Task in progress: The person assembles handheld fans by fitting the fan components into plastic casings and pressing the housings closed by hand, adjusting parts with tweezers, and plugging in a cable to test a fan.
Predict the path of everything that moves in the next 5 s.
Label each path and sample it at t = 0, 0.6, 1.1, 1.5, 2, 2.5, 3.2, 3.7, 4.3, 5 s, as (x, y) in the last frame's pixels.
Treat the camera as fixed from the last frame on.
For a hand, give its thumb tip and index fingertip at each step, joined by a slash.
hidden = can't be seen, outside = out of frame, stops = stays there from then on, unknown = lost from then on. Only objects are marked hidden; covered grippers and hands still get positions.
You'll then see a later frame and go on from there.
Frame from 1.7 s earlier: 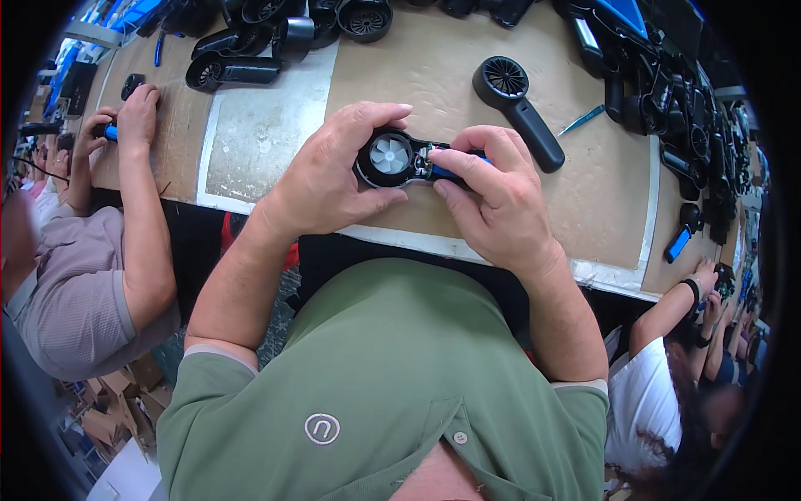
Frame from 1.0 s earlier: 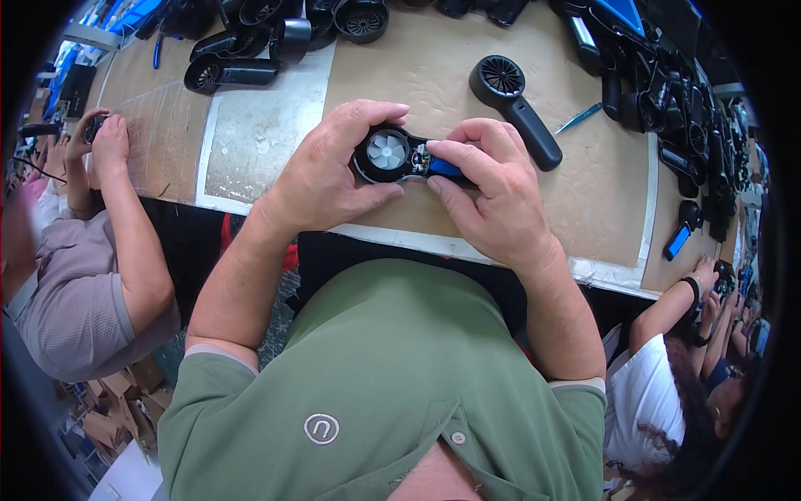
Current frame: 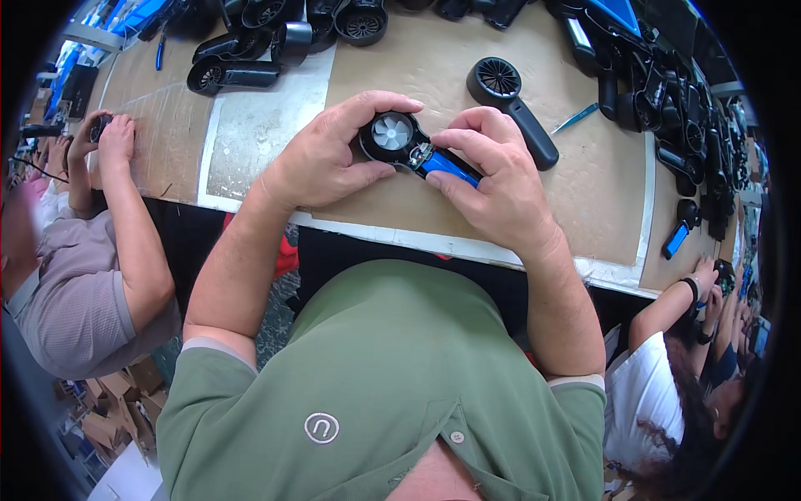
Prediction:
black fan cover with round grille: (513, 111) (514, 112) (518, 107) (426, 150) (427, 154) (426, 154) (426, 155) (427, 155) (423, 153) (422, 150)
left hand: (385, 171)/(419, 108) (399, 156)/(408, 95) (292, 77)/(309, 80) (390, 168)/(391, 76) (387, 175)/(408, 99) (386, 172)/(408, 99) (384, 169)/(413, 99) (403, 153)/(445, 106) (402, 156)/(418, 128) (404, 162)/(418, 129)
right hand: (439, 178)/(437, 144) (520, 147)/(539, 124) (521, 150)/(532, 127) (457, 191)/(466, 154) (457, 193)/(464, 158) (451, 194)/(461, 158) (439, 190)/(455, 152) (436, 185)/(452, 141) (431, 182)/(449, 137) (424, 182)/(448, 139)

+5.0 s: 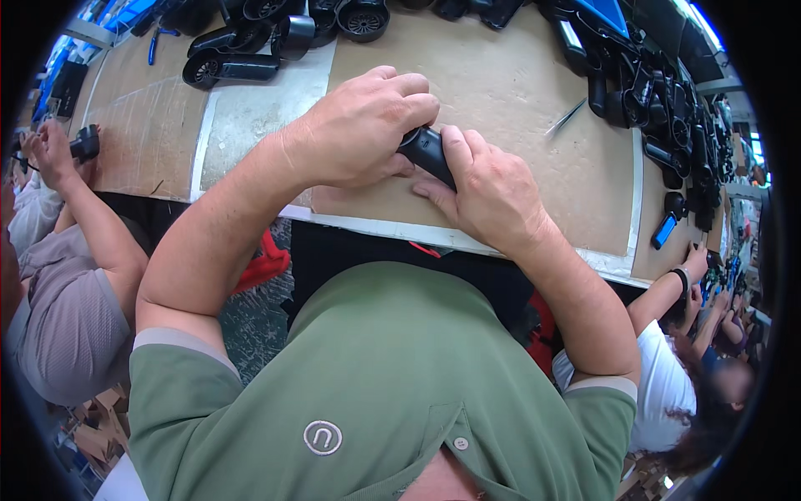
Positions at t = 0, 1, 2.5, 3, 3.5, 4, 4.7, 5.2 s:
black fan body with white blades and blue battery: (419, 152) (424, 152) (418, 132) (425, 136) (428, 134) (438, 127) (430, 146) (418, 151)
black fan cover with round grille: (422, 144) (425, 143) (421, 128) (427, 131) (430, 130) (438, 119) (432, 135) (426, 139)
left hand: (403, 157)/(417, 124) (401, 147)/(414, 116) (397, 137)/(405, 103) (404, 137)/(418, 106) (409, 143)/(419, 112) (421, 133)/(414, 102) (416, 148)/(421, 114) (413, 158)/(422, 122)
right hand: (422, 176)/(446, 134) (452, 169)/(464, 156) (424, 144)/(463, 141) (432, 154)/(464, 142) (430, 146)/(452, 123) (443, 136)/(452, 109) (459, 154)/(465, 115) (572, 155)/(574, 136)

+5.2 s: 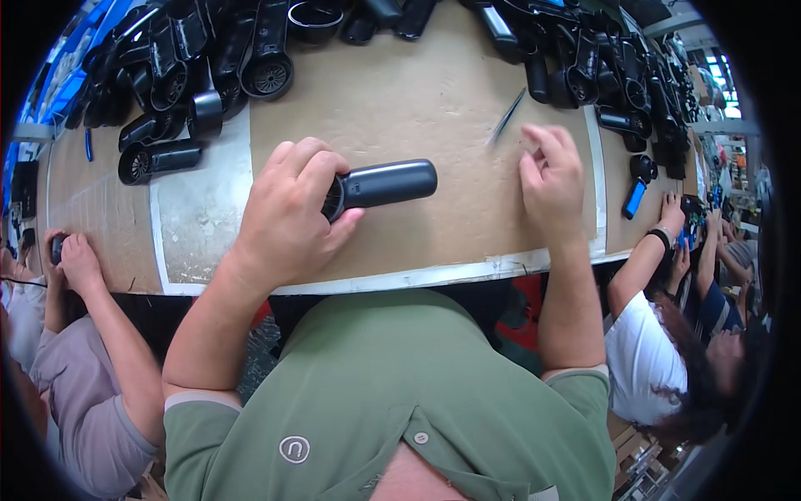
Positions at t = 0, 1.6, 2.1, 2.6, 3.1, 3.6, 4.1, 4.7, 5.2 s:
black fan body with white blades and blue battery: (360, 193) (378, 195) stops
black fan cover with round grille: (362, 187) (378, 189) stops
teal tweezers: (508, 115) (464, 157) (442, 160) (435, 154) (443, 141) (436, 150) (433, 155) (447, 175) (428, 174)
right hand: (523, 153)/(522, 132) (411, 177)/(403, 174) (390, 185)/(384, 180) (391, 183)/(383, 176) (394, 173)/(389, 166) (390, 177)/(384, 172) (390, 182)/(384, 176) (389, 193)/(384, 187) (385, 184)/(377, 179)

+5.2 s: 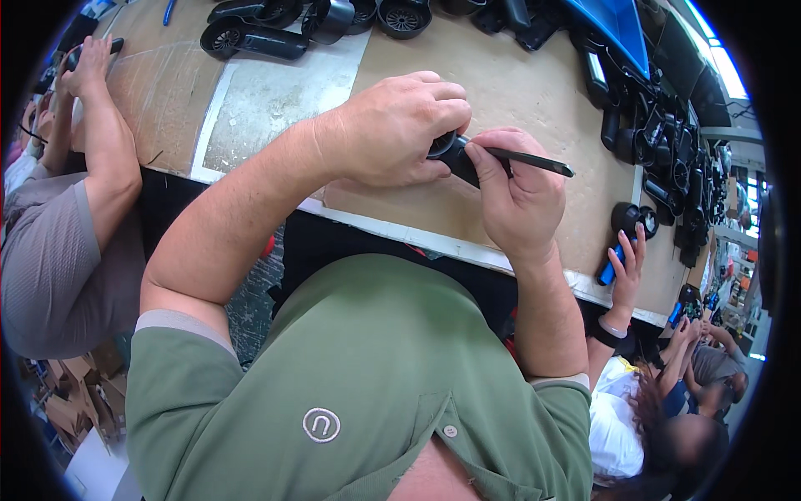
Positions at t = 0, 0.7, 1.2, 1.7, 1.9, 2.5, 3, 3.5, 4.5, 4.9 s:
black fan body with white blades and blue battery: (457, 160) (458, 152) (460, 153) (460, 153) (451, 150) (456, 155) (453, 152) (444, 150) (460, 150) (466, 150)
teal tweezers: (519, 157) (514, 136) (537, 138) (526, 134) (576, 129) (574, 150) stops
pair of open fan bodies with blue batteries: (625, 240) (625, 240) (625, 240) (625, 240) (625, 240) (627, 231) (623, 218) (624, 210) (244, 93) (229, 112)
left hand: (433, 159)/(450, 131) (439, 154)/(451, 125) (438, 152)/(449, 123) (442, 154)/(448, 125) (434, 155)/(443, 126) (434, 155)/(448, 129) (432, 153)/(446, 126) (432, 154)/(449, 129) (468, 155)/(467, 136) (456, 155)/(458, 134)
right hand: (474, 152)/(472, 144) (477, 149)/(475, 138) (491, 144)/(487, 136) (479, 140)/(477, 133) (519, 127)/(523, 113) (609, 214)/(633, 226) (615, 202)/(634, 210) (606, 205)/(623, 217) (273, 122)/(279, 99) (245, 141)/(248, 115)

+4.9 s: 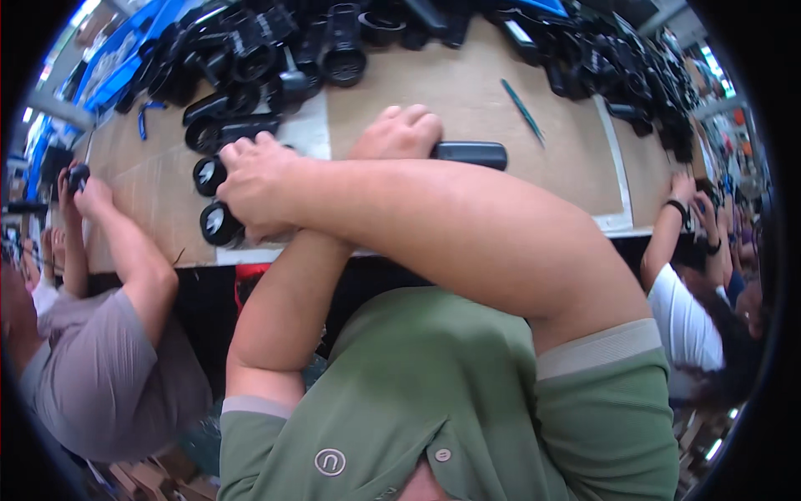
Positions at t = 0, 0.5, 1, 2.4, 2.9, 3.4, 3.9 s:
pair of open fan bodies with blue batteries: (233, 198) (251, 188) stops
left hand: (437, 163)/(432, 145) (423, 165)/(425, 134) (423, 167)/(425, 137) (423, 175)/(425, 128) unknown
right hand: (256, 218)/(250, 195) (478, 158)/(482, 129) (458, 175)/(465, 156) (460, 175)/(460, 138) (450, 169)/(449, 142) (459, 164)/(463, 150) (454, 167)/(466, 156)

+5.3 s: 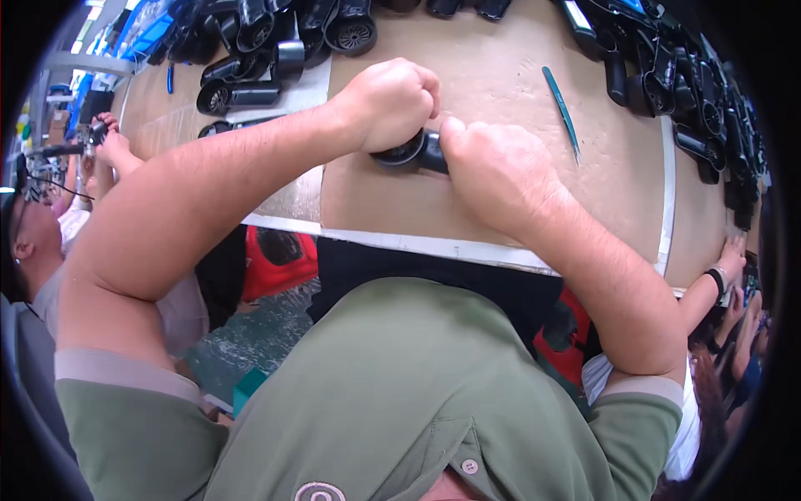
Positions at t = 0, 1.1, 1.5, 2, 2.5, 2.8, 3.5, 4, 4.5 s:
black fan body with white blades and blue battery: (428, 154) (421, 161) (421, 156) (440, 139) (448, 129) (444, 119) (455, 97) (437, 91) (434, 89)
black fan cover with round grille: (429, 148) (421, 154) (421, 150) (442, 131) (449, 123) (447, 115) (467, 94) (437, 85) (435, 83)
teal tweezers: (562, 113) (562, 113) (562, 113) (562, 113) (562, 113) (562, 113) (562, 113) (562, 113) (573, 93)
left hand: (417, 103)/(421, 115) (402, 103)/(400, 120) (404, 102)/(405, 119) (403, 71)/(427, 76) (420, 71)/(439, 78) (409, 57)/(436, 60) (443, 77)/(450, 45) (456, 117)/(464, 101) (448, 112)/(463, 97)
right hand: (464, 158)/(469, 151) (446, 156)/(447, 155) (460, 162)/(457, 153) (461, 150)/(465, 137) (471, 151)/(481, 134) (461, 146)/(472, 128) (457, 145)/(463, 131) (517, 124)/(532, 104) (545, 111)/(546, 109)

